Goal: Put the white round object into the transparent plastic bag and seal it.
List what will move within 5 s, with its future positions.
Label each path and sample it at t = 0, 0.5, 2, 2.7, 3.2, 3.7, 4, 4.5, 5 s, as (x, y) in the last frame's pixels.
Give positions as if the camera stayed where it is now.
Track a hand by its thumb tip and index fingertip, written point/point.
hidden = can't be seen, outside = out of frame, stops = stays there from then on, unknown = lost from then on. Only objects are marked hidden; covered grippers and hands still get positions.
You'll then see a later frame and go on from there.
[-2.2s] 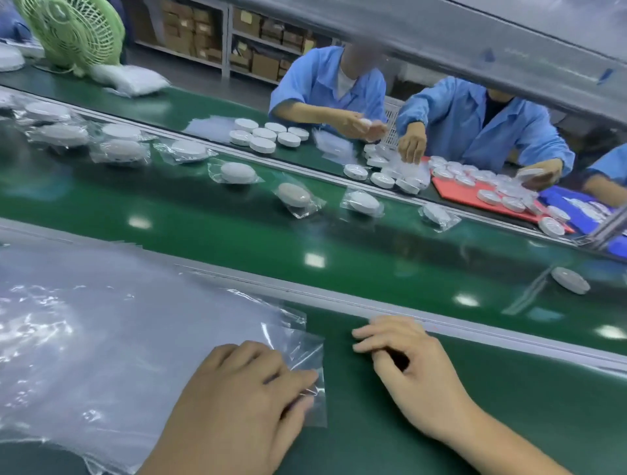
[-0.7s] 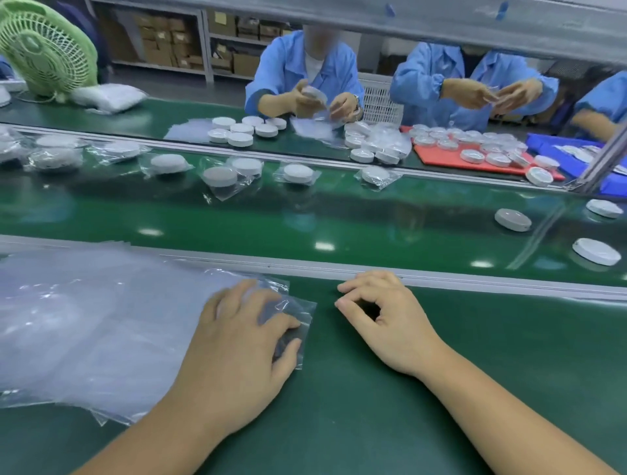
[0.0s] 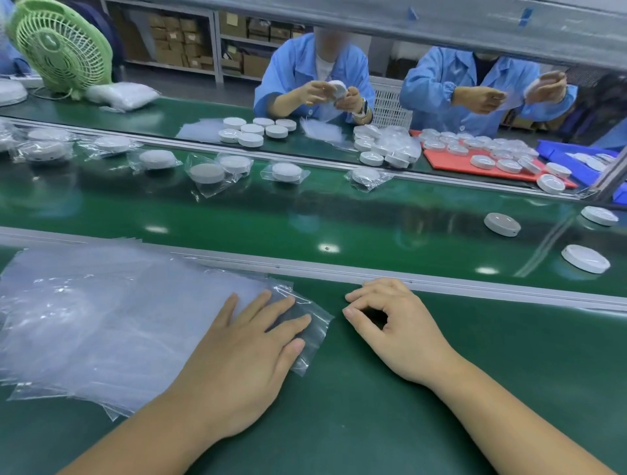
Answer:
white round disc: (586, 259) (586, 259) (586, 259) (586, 259) (586, 259) (586, 259) (586, 259) (586, 259) (388, 227)
small transparent plastic bag: (302, 331) (302, 331) (302, 331) (302, 331) (302, 331) (322, 319) (319, 323) (316, 324) (292, 320)
left hand: (296, 338)/(310, 305) (300, 342)/(307, 306) (297, 345)/(307, 311) (298, 346)/(307, 309) (297, 345)/(309, 308) (311, 354)/(312, 351) (314, 353)/(315, 338) (319, 358)/(323, 348) (295, 333)/(292, 347)
right hand: (351, 310)/(344, 317) (349, 309)/(346, 318) (350, 310)/(346, 318) (352, 307)/(346, 308) (350, 309)/(345, 311) (350, 313)/(345, 314) (349, 312)/(344, 310) (366, 278)/(362, 256) (386, 234)/(385, 223)

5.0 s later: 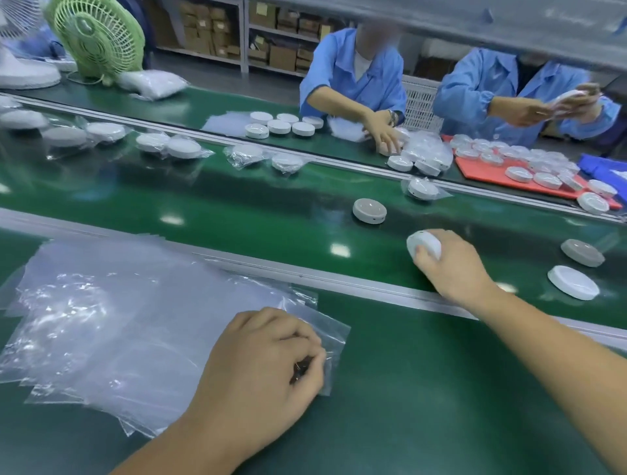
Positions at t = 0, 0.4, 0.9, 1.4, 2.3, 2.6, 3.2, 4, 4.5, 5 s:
white round disc: (424, 246) (369, 361) (333, 389) (377, 186) (402, 206) stops
white round disc: (573, 282) (573, 282) (573, 282) (573, 282) (573, 282) (467, 262) (382, 322) (356, 421) (374, 210) (361, 186)
small transparent plastic bag: (319, 345) (329, 373) (329, 377) (379, 185) (404, 206) stops
small transparent plastic bag: hidden hidden hidden hidden (300, 327) (305, 343) (310, 364) (344, 403) (375, 209) (361, 186)
left hand: (321, 358)/(316, 370) (334, 357)/(339, 356) (342, 346)/(347, 339) (316, 377)/(301, 350) (310, 351)/(307, 349) (323, 362)/(320, 368) (321, 371)/(324, 368) (333, 355)/(347, 331) (320, 360)/(321, 338) (323, 363)/(320, 348)
right hand: (417, 250)/(416, 237) (383, 350)/(352, 338) (339, 372)/(332, 347) (352, 213)/(346, 212) (325, 302)/(319, 287) (447, 265)/(469, 245) (392, 317)/(370, 296) (329, 386)/(331, 350) (394, 212)/(385, 221) (354, 252)/(347, 253)

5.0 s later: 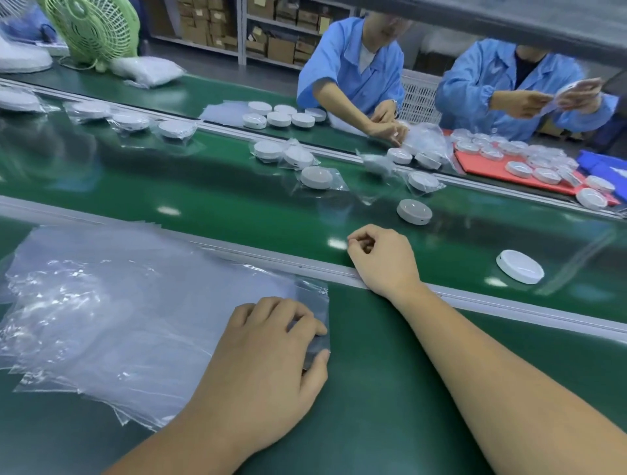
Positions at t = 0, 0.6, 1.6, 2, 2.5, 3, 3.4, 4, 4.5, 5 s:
white round disc: (520, 266) (520, 266) (437, 262) (369, 350) (350, 352) (406, 330) (352, 353) (320, 255) (267, 153) (267, 153)
small transparent plastic bag: hidden (309, 324) (313, 334) (309, 340) (305, 346) (325, 356) (319, 347) (325, 264) (267, 154) (267, 154)
left hand: (323, 352)/(320, 338) (319, 346)/(322, 339) (314, 356)/(311, 367) (313, 329)/(319, 331) (335, 351)/(339, 290) (333, 361)/(333, 355) (324, 325)/(328, 321) (306, 305)/(306, 277) (328, 349)/(319, 336) (327, 349)/(320, 335)
right hand: (354, 242)/(347, 244) (353, 243)/(351, 252) (449, 242)/(438, 238) (371, 344)/(343, 327) (360, 332)/(377, 299) (395, 302)/(397, 278) (368, 330)/(352, 332) (350, 233)/(362, 260) (339, 268)/(337, 277) (332, 273)/(332, 270)

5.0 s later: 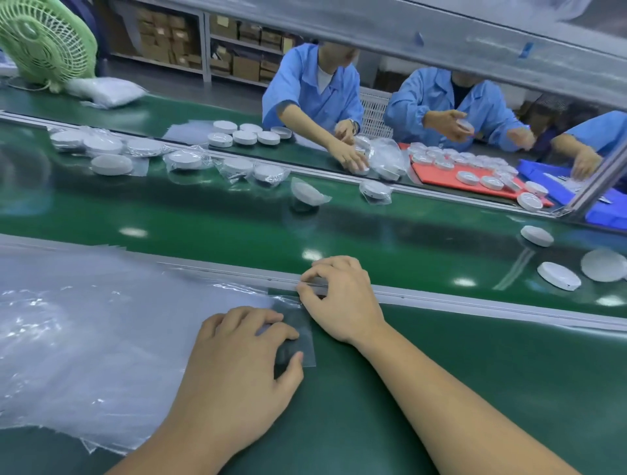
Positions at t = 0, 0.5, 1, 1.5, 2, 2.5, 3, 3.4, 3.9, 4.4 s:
white round disc: (558, 276) (558, 276) (558, 276) (558, 276) (558, 276) (558, 276) (456, 257) (382, 275) (303, 362) (291, 340)
small transparent plastic bag: (291, 333) (291, 333) (291, 333) (291, 333) (291, 333) (291, 333) (293, 342) (285, 333) (288, 344) (302, 347)
left hand: (297, 356)/(291, 344) (297, 358)/(292, 343) (297, 358)/(293, 341) (297, 359)/(293, 341) (297, 359)/(292, 343) (301, 348)/(296, 342) (293, 371)/(292, 376) (282, 339)/(287, 343) (318, 360)/(303, 301) (285, 321)/(282, 295)
right hand: (300, 283)/(301, 281) (300, 285)/(300, 281) (301, 284)/(301, 282) (301, 284)/(300, 281) (301, 283)/(300, 280) (301, 283)/(301, 281) (439, 261)/(461, 246) (394, 282)/(382, 260) (318, 335)/(323, 317) (304, 300)/(326, 322)

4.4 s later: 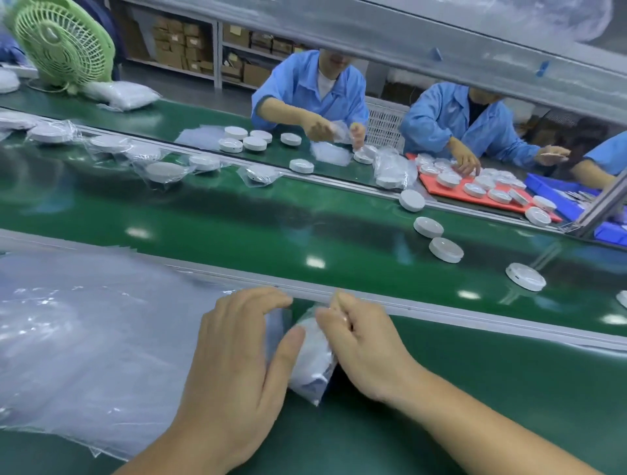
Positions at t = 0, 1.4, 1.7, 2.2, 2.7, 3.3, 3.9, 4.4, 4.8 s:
white round disc: (312, 353) (149, 188) stops
white round disc: (526, 276) (526, 276) (526, 276) (526, 276) (526, 276) (355, 306) (327, 336) (372, 311) (337, 338)
small transparent plastic bag: (312, 357) (149, 189) stops
small transparent plastic bag: hidden (307, 379) (304, 378) (318, 383) (309, 366) (304, 350) (309, 351) (321, 358) (314, 367)
left hand: (295, 329)/(292, 303) (309, 374)/(303, 385) (305, 385)/(300, 392) (312, 376)/(308, 388) (318, 374)/(312, 380) (308, 349)/(309, 360) (333, 380)/(331, 321) (349, 388)/(334, 366) (318, 367)/(322, 368)
right hand: (313, 309)/(335, 332) (335, 304)/(331, 310) (334, 306)/(331, 311) (334, 307)/(330, 312) (417, 252)/(444, 238) (374, 315)/(349, 296) (330, 353)/(343, 326) (388, 293)/(377, 282) (351, 347)/(347, 339)

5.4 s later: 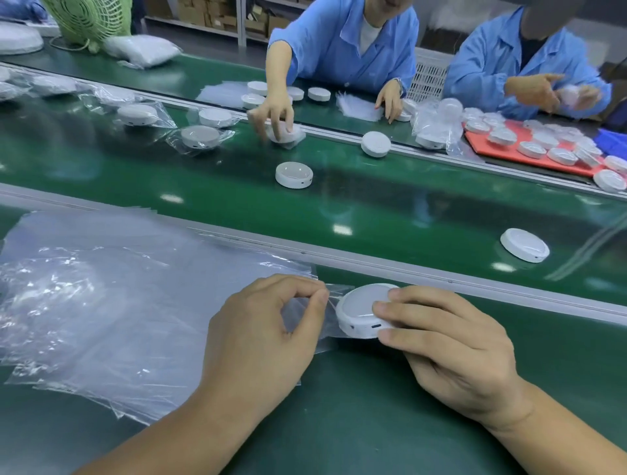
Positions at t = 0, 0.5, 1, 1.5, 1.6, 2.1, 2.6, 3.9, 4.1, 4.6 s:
white round disc: (368, 310) (350, 310) (361, 288) (343, 133) stops
white round disc: (525, 245) (525, 245) (525, 245) (451, 222) (460, 226) (410, 289) (373, 306) (362, 155) stops
small transparent plastic bag: (318, 313) (338, 315) (368, 286) (344, 134) stops
small transparent plastic bag: hidden hidden (331, 325) (340, 329) (340, 330) (338, 320) (342, 316) (361, 156) stops
left hand: (321, 292)/(326, 288) (352, 316)/(345, 280) (325, 304)/(315, 289) (344, 336)/(342, 337) (347, 333)/(343, 339) (338, 312)/(336, 320) (376, 341)/(363, 291) (344, 330)/(338, 325) (349, 336)/(342, 328) (347, 336)/(341, 337)
right hand: (389, 316)/(381, 318) (375, 331)/(369, 287) (382, 217)/(391, 248) (430, 220)/(450, 216) (443, 225)/(457, 219) (387, 298)/(379, 264) (374, 313)/(381, 291) (342, 249)/(336, 257) (346, 272)/(340, 269) (339, 279)/(335, 268)

